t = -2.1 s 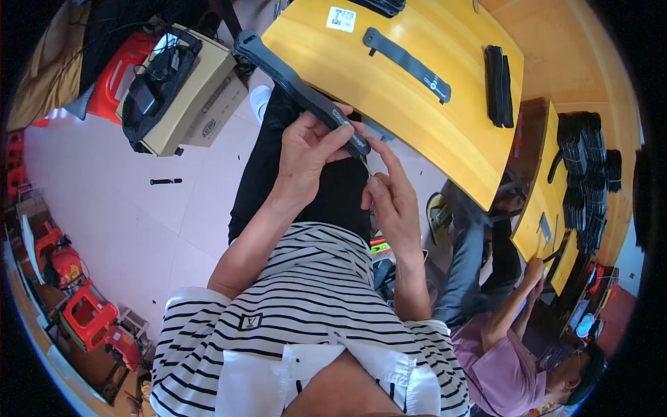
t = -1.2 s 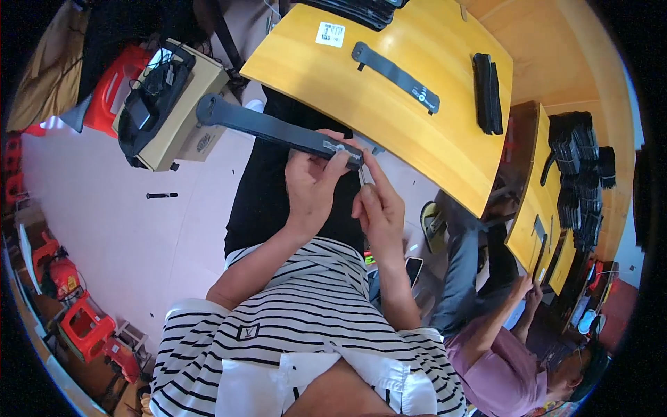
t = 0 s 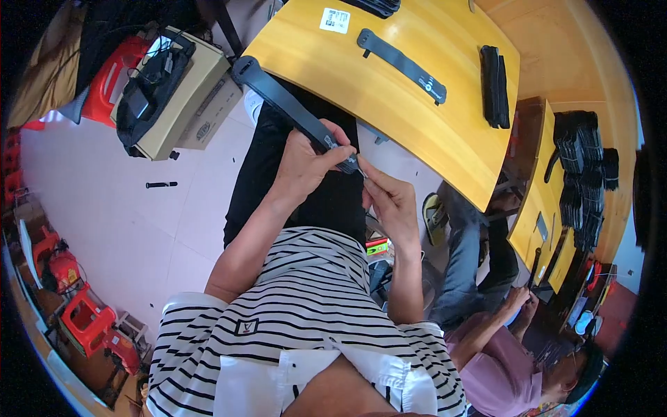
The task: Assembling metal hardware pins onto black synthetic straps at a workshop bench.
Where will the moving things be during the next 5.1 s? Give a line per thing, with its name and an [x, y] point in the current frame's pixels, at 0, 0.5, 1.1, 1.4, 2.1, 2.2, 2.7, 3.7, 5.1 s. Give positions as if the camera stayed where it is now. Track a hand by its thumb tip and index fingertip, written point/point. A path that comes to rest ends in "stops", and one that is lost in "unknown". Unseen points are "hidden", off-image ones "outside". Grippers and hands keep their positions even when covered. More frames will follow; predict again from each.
black hook-and-loop strap with logo: [295, 113] [306, 111] [310, 111] [301, 118] [323, 123] [327, 126] [345, 127] [395, 164] [295, 53]
black hook-and-loop strap with logo: hidden hidden hidden hidden hidden hidden hidden [377, 205] [502, 158]
awl with orange handle: [367, 180] [362, 191] [379, 205] [363, 185] [365, 191] [365, 193] [364, 198] [403, 194] [515, 213]
left hand: [350, 148]/[344, 141] [345, 156]/[339, 148] [348, 166]/[350, 151] [348, 163]/[349, 158] [347, 189]/[350, 180] [346, 191]/[348, 182] [344, 196]/[345, 200] [350, 224]/[346, 238] [297, 89]/[296, 97]
right hand: [368, 182]/[362, 158] [366, 192]/[352, 165] [369, 189]/[358, 166] [370, 190]/[357, 159] [368, 197]/[353, 173] [368, 200]/[352, 176] [368, 203]/[352, 183] [391, 197]/[395, 212] [525, 199]/[520, 204]

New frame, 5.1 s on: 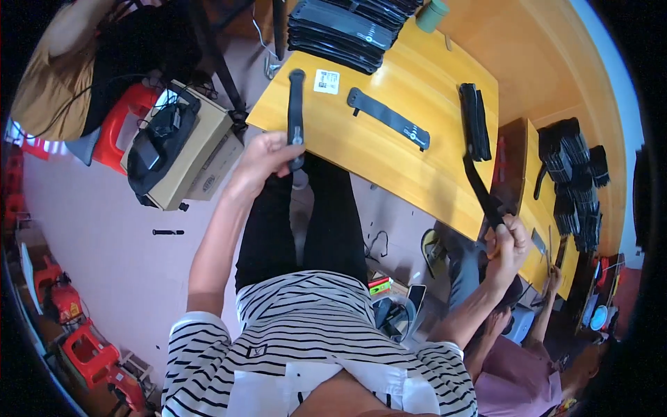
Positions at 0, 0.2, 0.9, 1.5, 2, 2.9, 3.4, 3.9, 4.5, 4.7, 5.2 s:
black hook-and-loop strap with logo: [296, 119] [291, 109] [288, 103] stops
black hook-and-loop strap with logo: [482, 192] [483, 201] [371, 176] [383, 184] [401, 130] [396, 118] stops
awl with orange handle: [498, 238] [481, 237] [434, 235] [431, 228] [444, 168] [435, 161] [436, 163] [434, 161] [433, 160] [436, 162] [433, 157]
left hand: [299, 152]/[299, 158] [303, 135]/[292, 152] [384, 200]/[386, 213] [349, 161]/[354, 168] [349, 111]/[350, 110] [347, 101]/[345, 101] stops
right hand: [506, 224]/[502, 229] [494, 219]/[494, 223] [400, 238]/[399, 228] [417, 212]/[415, 218] [430, 161]/[429, 167] [422, 156]/[424, 163] stops

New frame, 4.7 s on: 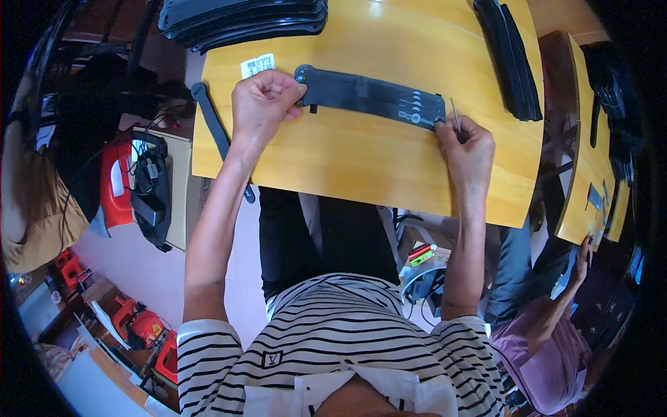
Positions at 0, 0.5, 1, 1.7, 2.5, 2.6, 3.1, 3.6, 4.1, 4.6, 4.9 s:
black hook-and-loop strap with logo: [220, 138] [220, 138] [220, 138] [220, 138] [220, 138] [220, 138] [220, 138] [220, 138] [220, 138] [233, 159] [268, 202]
awl with orange handle: [460, 130] [454, 126] [452, 119] [461, 109] [405, 131] [404, 130] [392, 117] [437, 140] [459, 156] [457, 157] [379, 233]
left hand: [302, 87]/[298, 88] [299, 85]/[294, 87] [300, 83]/[291, 87] [274, 62]/[268, 69] [386, 124]/[372, 76] unknown
right hand: [441, 125]/[445, 135] [440, 123]/[444, 134] [436, 117]/[442, 127] [441, 112]/[447, 115] [402, 134]/[419, 101] [403, 133]/[419, 100] [388, 128]/[401, 93] [434, 146]/[451, 122] [459, 159]/[466, 149] [459, 161]/[465, 149] [358, 225]/[362, 212]

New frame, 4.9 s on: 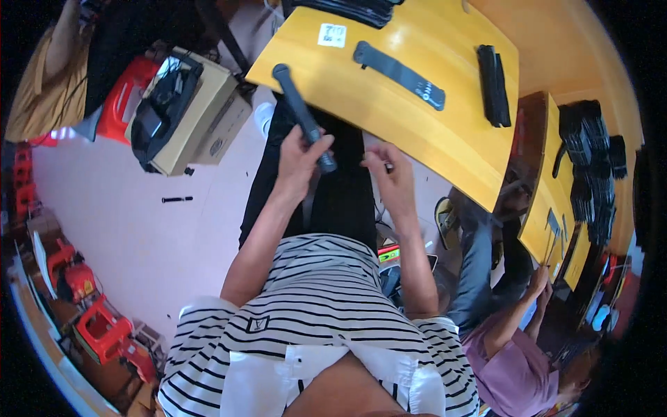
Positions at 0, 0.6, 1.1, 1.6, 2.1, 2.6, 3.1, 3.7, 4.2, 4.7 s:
black hook-and-loop strap with logo: [304, 117] [299, 113] [307, 94] [302, 96] [304, 100] [295, 127] [304, 114] [320, 107] [322, 111] [327, 111]
awl with orange handle: [386, 167] [385, 180] [374, 167] [375, 163] [378, 169] [373, 162] [378, 170] [376, 177] [376, 180] [376, 186]
left hand: [329, 137]/[322, 132] [329, 132]/[339, 127] [349, 121]/[353, 114] [354, 125]/[354, 116] [359, 131]/[362, 124] [362, 136]/[358, 131] [357, 141]/[353, 135] [358, 147]/[357, 142] [362, 147]/[362, 153] [363, 168]/[354, 179]
right hand: [371, 155]/[375, 148] [387, 147]/[370, 146] [380, 170]/[380, 133] [381, 169]/[380, 133] [379, 165]/[379, 134] [372, 165]/[378, 135] [383, 172]/[370, 144] [377, 175]/[370, 157] [381, 180]/[368, 157] [374, 178]/[364, 161]

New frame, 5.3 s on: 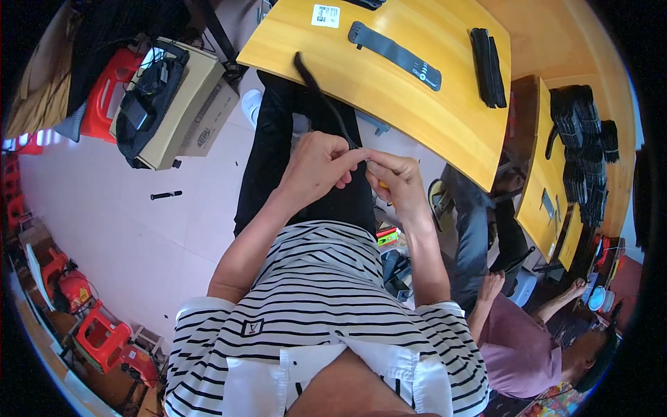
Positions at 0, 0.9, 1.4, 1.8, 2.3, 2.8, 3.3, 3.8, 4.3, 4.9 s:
black hook-and-loop strap with logo: [324, 100] [351, 117] [361, 171] [354, 158] [363, 172] [359, 227] [246, 74] [286, 35] stops
black hook-and-loop strap with logo: hidden hidden [372, 188] [371, 185] [370, 183] [473, 184] [532, 175] [508, 155] [367, 137] [386, 137]
awl with orange handle: [381, 182] [382, 181] [388, 186] [379, 188] [387, 193] [512, 182] [562, 207] [543, 195] [447, 192] [445, 183]
left hand: [364, 153]/[348, 171] [355, 170]/[342, 194] [352, 185]/[332, 210] [360, 184]/[338, 205] [359, 187]/[350, 208] [288, 256]/[278, 271] [237, 130]/[246, 153] [274, 72]/[292, 101] [392, 130]/[404, 144] [367, 116]/[371, 118]
right hand: [370, 165]/[359, 151] [360, 182]/[368, 172] [373, 192]/[387, 197] [364, 192]/[376, 201] [382, 169]/[381, 182] [533, 153]/[531, 168] [578, 197]/[570, 195] [536, 180]/[534, 173] [426, 186]/[428, 171] [433, 166]/[432, 172]

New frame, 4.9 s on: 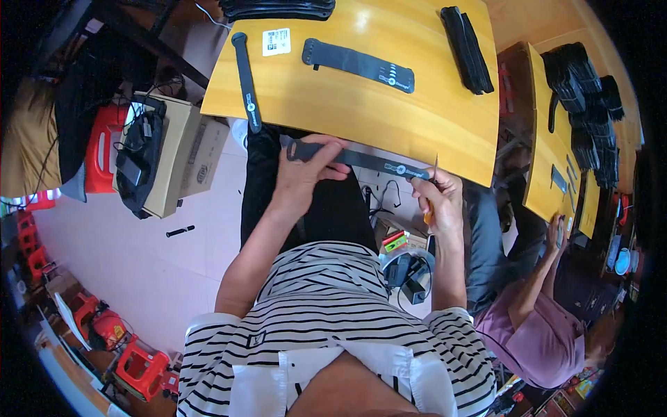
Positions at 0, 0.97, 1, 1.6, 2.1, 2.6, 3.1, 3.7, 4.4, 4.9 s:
black hook-and-loop strap with logo: [360, 160] [356, 80] [355, 79] [357, 78] [356, 77] [357, 77] [356, 78] [357, 77] [357, 74] [360, 73]
awl with orange handle: [431, 194] [426, 103] [427, 102] [426, 104] [426, 103] [426, 103] [425, 103] [422, 100] [424, 89] [435, 66]
left hand: [334, 144]/[340, 143] [306, 62]/[305, 61] [305, 62]/[304, 61] [304, 62]/[302, 59] [304, 61]/[302, 59] [304, 61]/[302, 59] [304, 61]/[301, 61] [305, 61]/[298, 64] [302, 58]/[294, 57] [324, 40]/[309, 32]
right hand: [416, 178]/[416, 185] [414, 104]/[414, 112] [413, 104]/[414, 112] [411, 101]/[413, 110] [409, 100]/[413, 110] [410, 101]/[413, 111] [411, 100]/[414, 111] [408, 98]/[414, 107] [406, 92]/[414, 95] [428, 65]/[430, 70]

